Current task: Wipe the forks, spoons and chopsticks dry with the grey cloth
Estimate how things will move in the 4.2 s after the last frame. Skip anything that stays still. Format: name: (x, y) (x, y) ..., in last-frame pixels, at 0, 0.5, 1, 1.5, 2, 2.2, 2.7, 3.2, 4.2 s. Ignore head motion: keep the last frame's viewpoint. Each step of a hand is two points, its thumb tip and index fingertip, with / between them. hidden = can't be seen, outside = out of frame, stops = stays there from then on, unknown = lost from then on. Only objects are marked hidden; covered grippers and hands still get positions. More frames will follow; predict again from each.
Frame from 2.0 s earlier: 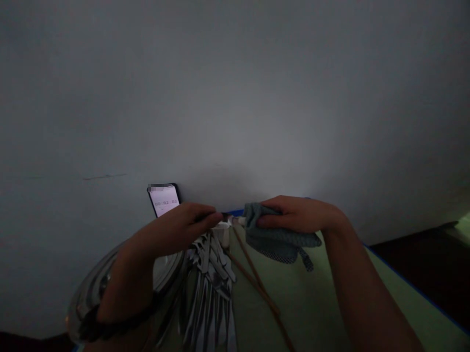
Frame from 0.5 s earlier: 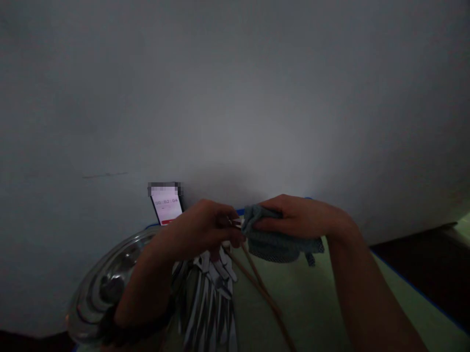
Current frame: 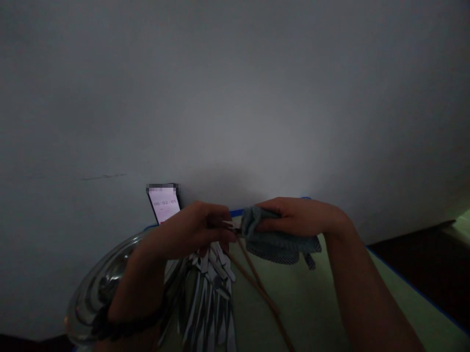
grey cloth: (278, 240) (278, 232) (262, 233) (276, 235) (280, 238) (281, 240) (269, 237) (274, 243) (273, 236)
white-handled fork: (239, 226) (242, 222) (241, 220) (240, 218) (241, 221) (243, 219) (241, 215) (239, 210) hidden
left hand: (237, 237)/(236, 240) (234, 231)/(228, 236) (248, 238)/(247, 237) (225, 227)/(218, 231) (226, 232)/(216, 264) (239, 231)/(228, 261) (244, 208)/(235, 245) (242, 217)/(236, 231) (243, 205)/(242, 213)
right hand: (254, 230)/(246, 231) (256, 222)/(259, 228) (243, 220)/(250, 230) (257, 227)/(253, 227) (258, 230)/(256, 232) (256, 232)/(255, 235) (243, 236)/(245, 232) (252, 230)/(249, 235) (250, 218)/(252, 225)

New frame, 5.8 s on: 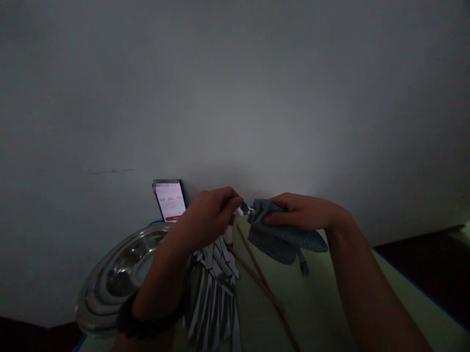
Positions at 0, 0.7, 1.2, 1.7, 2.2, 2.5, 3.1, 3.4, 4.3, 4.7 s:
grey cloth: (282, 236) (271, 234) (273, 231) (279, 238) (280, 241) (269, 238) (304, 260) (282, 261) (279, 254) (284, 256)
white-handled fork: (250, 211) hidden hidden (243, 206) (238, 208) (248, 214) (268, 225) (270, 226) (275, 231) (314, 211)
left hand: (243, 201)/(241, 212) (252, 213)/(241, 241) (251, 210)/(242, 226) (238, 203)/(226, 219) (249, 209)/(241, 228) (246, 208)/(233, 227) (262, 213)/(250, 231) (269, 223)/(256, 238) (261, 214)/(256, 222) (267, 232)/(263, 226)
right hand: (264, 224)/(264, 229) (251, 220)/(251, 223) (258, 218)/(252, 220) (260, 227)/(254, 227) (261, 227)/(260, 231) (250, 224)/(247, 230) (284, 241)/(289, 249) (271, 240)/(276, 252) (285, 225)/(269, 224) (316, 216)/(312, 209)

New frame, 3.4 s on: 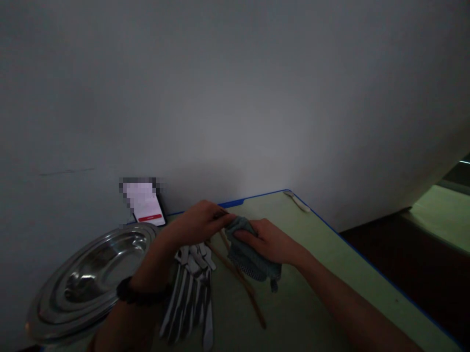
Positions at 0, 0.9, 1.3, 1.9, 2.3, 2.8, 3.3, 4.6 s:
grey cloth: (251, 252) (249, 247) (255, 247) (258, 247) (260, 247) (256, 247) (256, 247) (232, 209)
white-handled fork: (238, 221) (244, 224) (286, 204) (290, 201) (292, 201) stops
left hand: (236, 218)/(225, 233) (229, 210)/(227, 218) (239, 227)/(237, 222) (244, 242)/(249, 233) (245, 242)/(249, 233) (227, 227)/(233, 219) unknown
right hand: (237, 233)/(244, 245) (252, 218)/(240, 219) (287, 209)/(285, 202) (293, 210)/(291, 201) (293, 207)/(289, 198) (295, 208)/(292, 196) (264, 231)/(258, 231) (243, 209)/(239, 203)

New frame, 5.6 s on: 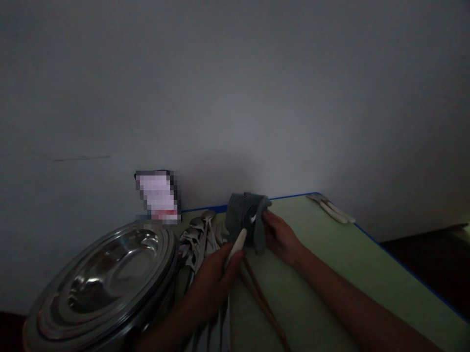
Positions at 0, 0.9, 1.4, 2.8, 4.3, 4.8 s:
grey cloth: (248, 219) (260, 224) (252, 225) (251, 222) (260, 223) (252, 224)
right hand: (261, 214)/(257, 209) (264, 218)/(255, 209) (260, 214)/(247, 214) (266, 213)/(251, 212) (264, 219)/(256, 220) (257, 215)/(252, 215)

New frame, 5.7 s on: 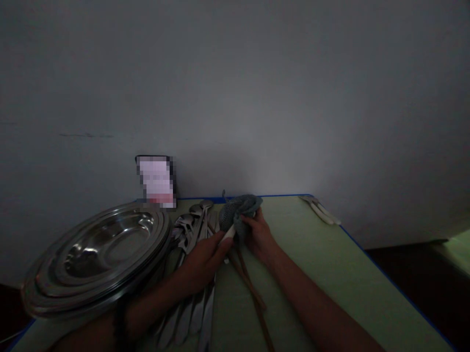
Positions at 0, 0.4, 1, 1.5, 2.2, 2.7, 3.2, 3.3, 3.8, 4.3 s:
grey cloth: (240, 214) (239, 211) (240, 215) (236, 214) (244, 224) (240, 215) (238, 219) (238, 221) (248, 217) (246, 218)
white-handled fork: (231, 233) (230, 235) (232, 233) (230, 230) (233, 229) (232, 225) (230, 236) (231, 236) (241, 230) (241, 235)
left hand: (232, 239)/(233, 248) (233, 241)/(233, 247) (234, 242)/(234, 249) (232, 239)/(233, 247) (232, 242)/(233, 248) (232, 240)/(233, 246) (234, 245)/(234, 245) (234, 244)/(234, 245) (235, 248)/(226, 266) (232, 246)/(227, 262)
right hand: (241, 216)/(246, 202) (239, 217)/(242, 205) (248, 205)/(242, 206) (242, 217)/(240, 212) (255, 204)/(240, 210) (247, 216)/(244, 215) (242, 208)/(236, 209) (246, 206)/(238, 208) (255, 203)/(245, 206) (253, 203)/(243, 205)

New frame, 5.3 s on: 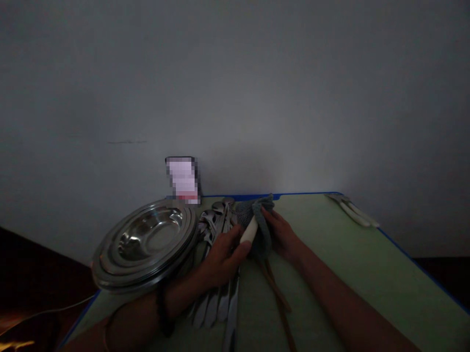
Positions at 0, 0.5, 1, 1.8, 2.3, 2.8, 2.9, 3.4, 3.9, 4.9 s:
grey cloth: (256, 222) (254, 223) (262, 221) (257, 214) (262, 215) (261, 217) (261, 216) (265, 215) (262, 214) (255, 218)
white-handled fork: (250, 230) (249, 228) (250, 218) (250, 233) (255, 228) (257, 232) (255, 229) (257, 226) (250, 219) (252, 227)
left hand: (249, 241)/(249, 245) (247, 240)/(246, 246) (240, 229)/(239, 243) (251, 238)/(256, 228) (254, 241)/(260, 238) (257, 245)/(264, 243) (255, 243)/(261, 247) (252, 244)/(257, 246) (244, 235)/(248, 239) (249, 241)/(251, 249)
right hand: (260, 208)/(255, 207) (260, 206)/(255, 207) (272, 207)/(264, 206) (260, 213)/(263, 204) (268, 201)/(264, 201) (260, 208)/(260, 205) (261, 207)/(261, 204) (275, 203)/(266, 205) (270, 207)/(267, 204) (259, 209)/(259, 207)

